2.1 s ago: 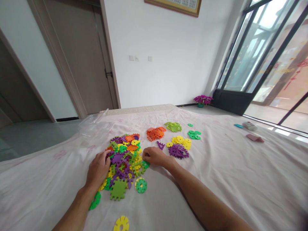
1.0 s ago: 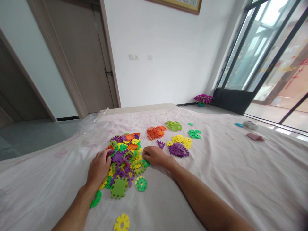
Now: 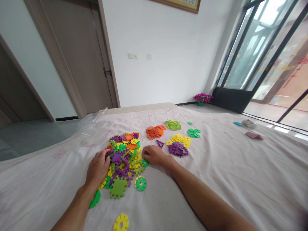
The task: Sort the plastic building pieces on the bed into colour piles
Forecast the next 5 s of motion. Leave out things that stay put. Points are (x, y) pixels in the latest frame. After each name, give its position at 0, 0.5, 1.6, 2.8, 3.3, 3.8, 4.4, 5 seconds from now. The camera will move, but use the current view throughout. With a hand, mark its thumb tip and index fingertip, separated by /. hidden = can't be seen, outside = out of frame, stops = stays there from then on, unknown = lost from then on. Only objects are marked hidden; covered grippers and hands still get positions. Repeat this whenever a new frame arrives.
orange square piece: (131, 146) (131, 146) (131, 146) (131, 146) (140, 144) (143, 145) (155, 132) (150, 136)
heap of mixed-colour plastic pieces: (123, 163) (123, 163) (125, 164) (127, 165) (128, 169) stops
left hand: (108, 156)/(110, 150) (108, 156)/(112, 150) (116, 157)/(119, 153) (123, 141)/(122, 135) (123, 153)/(127, 145) (114, 154)/(117, 150) stops
right hand: (145, 156)/(144, 157) (145, 157)/(144, 157) (145, 157)/(144, 157) (147, 153)/(144, 154) (144, 152)/(140, 149) (146, 146)/(145, 146) (158, 138)/(157, 131) (150, 144)/(146, 139)

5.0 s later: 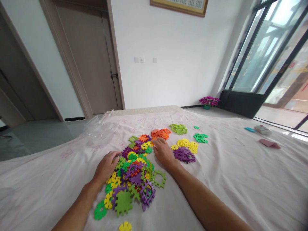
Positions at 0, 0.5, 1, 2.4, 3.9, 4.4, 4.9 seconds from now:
right hand: (154, 148)/(151, 143) (146, 155)/(145, 155) (152, 149)/(149, 144) (159, 149)/(154, 147) (156, 150)/(153, 151) stops

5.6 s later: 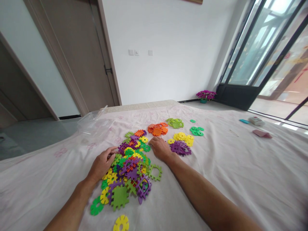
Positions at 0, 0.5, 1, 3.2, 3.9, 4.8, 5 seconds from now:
green snowflake disc: (147, 148) (142, 149) (140, 150) (194, 129) stops
left hand: (115, 155)/(117, 148) (116, 156)/(117, 155) (115, 155)/(117, 151) stops
right hand: (152, 145)/(149, 146) (147, 151)/(141, 151) (142, 153)/(139, 149) unknown

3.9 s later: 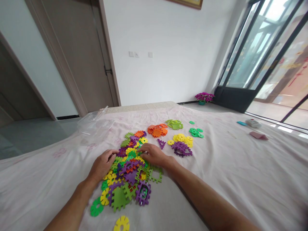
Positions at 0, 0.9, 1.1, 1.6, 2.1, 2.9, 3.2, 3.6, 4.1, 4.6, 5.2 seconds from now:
right hand: (142, 156)/(137, 154) (143, 163)/(136, 166) (144, 156)/(137, 156) (142, 155)/(137, 153) stops

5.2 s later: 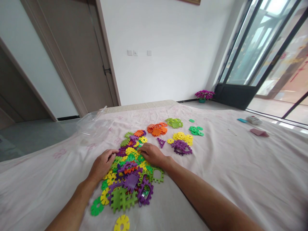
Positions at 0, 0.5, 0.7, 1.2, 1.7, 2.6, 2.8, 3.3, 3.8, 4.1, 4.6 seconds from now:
yellow snowflake disc: (170, 141) (170, 141) (170, 141) (170, 141) (170, 141) (170, 141) (170, 141) (170, 141) (171, 137) (172, 134) (176, 136)
heap of mixed-colour plastic pieces: (128, 169) (128, 169) (128, 169) (128, 169) (128, 169) (132, 175) (132, 175) (126, 181) stops
left hand: (115, 155)/(119, 153) (115, 155)/(118, 153) (115, 154)/(118, 153) (115, 155)/(118, 153) (116, 155)/(120, 154) (144, 138)/(143, 132) (146, 143)/(146, 134) (131, 159)/(136, 156) (114, 154)/(117, 152) stops
right hand: (142, 153)/(137, 153) (142, 153)/(138, 153) (142, 153)/(138, 153) (141, 153)/(138, 153) (142, 153)/(138, 153) (144, 152)/(139, 152) (150, 147)/(144, 144) (156, 145)/(154, 145) (169, 140)/(168, 138) (174, 135)/(171, 133) (178, 141)/(178, 142)

